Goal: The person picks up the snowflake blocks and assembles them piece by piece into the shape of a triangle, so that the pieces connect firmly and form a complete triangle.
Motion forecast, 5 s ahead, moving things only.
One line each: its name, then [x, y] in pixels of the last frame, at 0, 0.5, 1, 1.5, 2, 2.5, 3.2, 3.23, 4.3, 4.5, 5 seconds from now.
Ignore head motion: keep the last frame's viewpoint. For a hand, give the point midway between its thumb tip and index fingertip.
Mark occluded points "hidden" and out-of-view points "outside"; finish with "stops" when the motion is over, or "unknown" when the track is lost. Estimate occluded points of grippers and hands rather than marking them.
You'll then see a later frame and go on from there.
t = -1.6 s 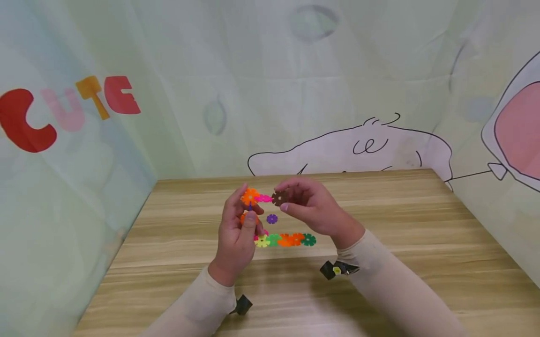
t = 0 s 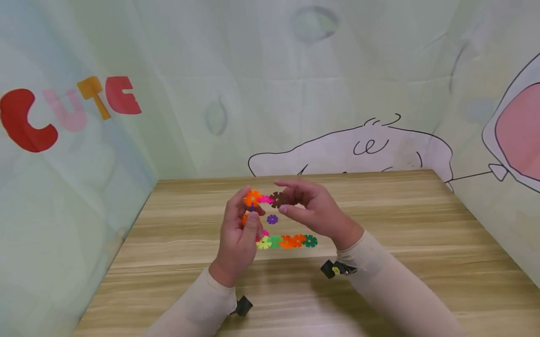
brown snowflake block: [278, 199] [272, 196] [274, 197] [274, 198] [274, 197] [273, 196] [275, 198] [275, 198] [274, 200] [273, 203] [269, 207]
purple snowflake block: [273, 219] [273, 219] [273, 219] [271, 219] [277, 221] [282, 207] [293, 198] [292, 198] [286, 200] [285, 203] [282, 208]
right hand: [268, 195] [273, 192] [266, 211] [262, 220] [267, 223] [270, 206] [281, 199] [281, 199] [275, 201] [274, 205] [271, 209]

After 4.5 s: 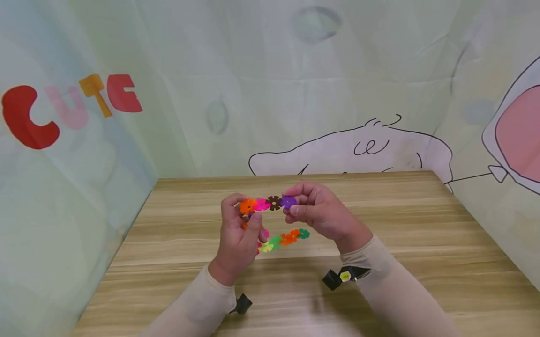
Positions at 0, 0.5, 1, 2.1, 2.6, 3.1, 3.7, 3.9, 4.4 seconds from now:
brown snowflake block: [274, 202] [270, 206] [272, 207] [272, 210] [268, 205] [260, 201] [261, 202] [262, 202] [265, 203]
purple snowflake block: [288, 202] [285, 207] [287, 206] [284, 209] [280, 203] [273, 199] [273, 200] [275, 200] [277, 201]
right hand: [276, 204] [272, 208] [274, 208] [272, 210] [268, 201] [271, 198] [251, 231] [253, 233] [260, 235]

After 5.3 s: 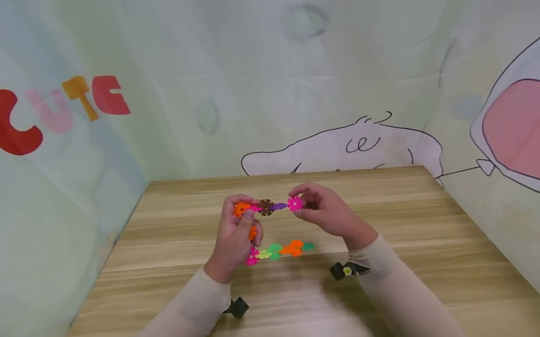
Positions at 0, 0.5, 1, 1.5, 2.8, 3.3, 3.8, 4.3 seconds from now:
brown snowflake block: [267, 207] [271, 205] [272, 207] [271, 209] [261, 200] stops
purple snowflake block: [279, 206] [285, 204] [286, 206] [284, 208] [273, 199] stops
pink snowflake block: [295, 203] [303, 203] [298, 205] [294, 206] [285, 197] stops
left hand: [243, 204] [249, 203] [250, 205] [252, 206] [236, 199] stops
right hand: [282, 205] [289, 203] [285, 205] [282, 206] [242, 226] [233, 230] [244, 221] [283, 192]

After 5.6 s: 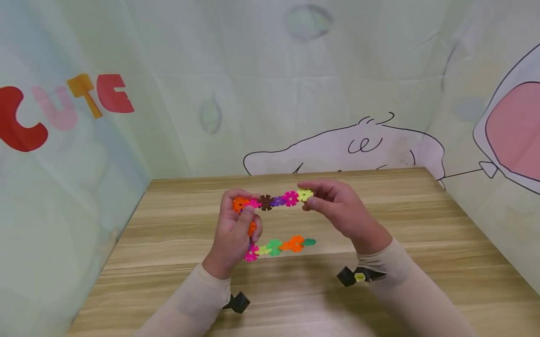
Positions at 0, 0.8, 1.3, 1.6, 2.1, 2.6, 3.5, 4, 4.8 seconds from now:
blue snowflake block: hidden hidden hidden hidden hidden hidden [259, 232] [287, 213] [321, 195]
right hand: [292, 194] [290, 200] [289, 196] [291, 186] [263, 204] [244, 221] [246, 233] [276, 216] [309, 194]

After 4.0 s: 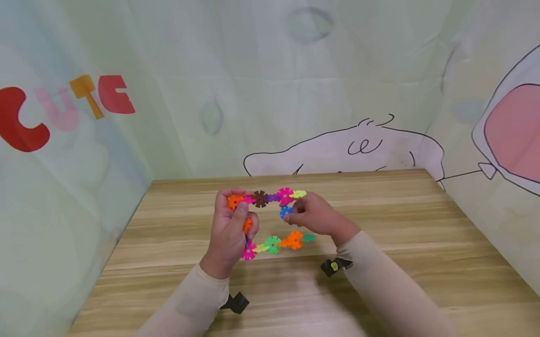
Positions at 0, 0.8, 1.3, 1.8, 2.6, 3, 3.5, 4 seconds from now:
multicolored snowflake block assembly: [266, 223] [270, 225] [270, 226] [271, 226] [276, 229] [264, 218] [267, 215] [276, 217]
brown snowflake block: [260, 198] [263, 202] [265, 203] [266, 204] [270, 206] [252, 197] [256, 196] [266, 202]
purple snowflake block: [273, 198] [276, 202] [278, 203] [278, 204] [282, 205] [264, 193] [267, 192] [278, 199]
pink snowflake block: [285, 196] [289, 199] [291, 201] [292, 202] [295, 203] [275, 188] [278, 186] [290, 195]
pale yellow snowflake block: [299, 194] [304, 199] [305, 200] [305, 202] [307, 200] [287, 183] [289, 179] [302, 191]
blue snowflake block: [287, 213] [321, 195] [319, 197] [318, 198] [318, 196] [298, 178] [299, 172] [312, 185]
left hand: [236, 197] [239, 198] [241, 200] [242, 200] [246, 203] [228, 198] [232, 200] [243, 202]
right hand: [276, 216] [309, 195] [306, 196] [306, 197] [304, 195] [295, 201] [291, 211] [294, 201]

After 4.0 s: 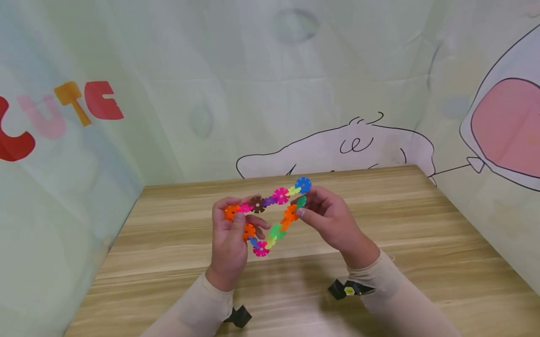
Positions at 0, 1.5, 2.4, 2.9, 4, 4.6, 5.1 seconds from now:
multicolored snowflake block assembly: [267, 218] [289, 222] [293, 224] [295, 224] [273, 200] [279, 200] [283, 214]
brown snowflake block: [257, 204] [277, 214] [281, 216] [283, 217] [257, 199] [264, 198] [270, 214]
purple snowflake block: [269, 200] [286, 208] [289, 209] [290, 211] [262, 188] [269, 188] [273, 205]
pink snowflake block: [281, 196] [295, 199] [298, 199] [300, 202] [267, 177] [273, 178] [276, 197]
pale yellow snowflake block: [293, 191] [306, 190] [307, 191] [310, 193] [273, 167] [277, 169] [279, 190]
blue snowflake block: [303, 185] [315, 181] [316, 182] [319, 184] [278, 157] [280, 160] [281, 183]
left hand: [234, 205] [262, 214] [265, 216] [267, 217] [245, 201] [252, 209] [258, 224]
right hand: [285, 201] [303, 185] [303, 187] [304, 188] [281, 213] [286, 211] [289, 221]

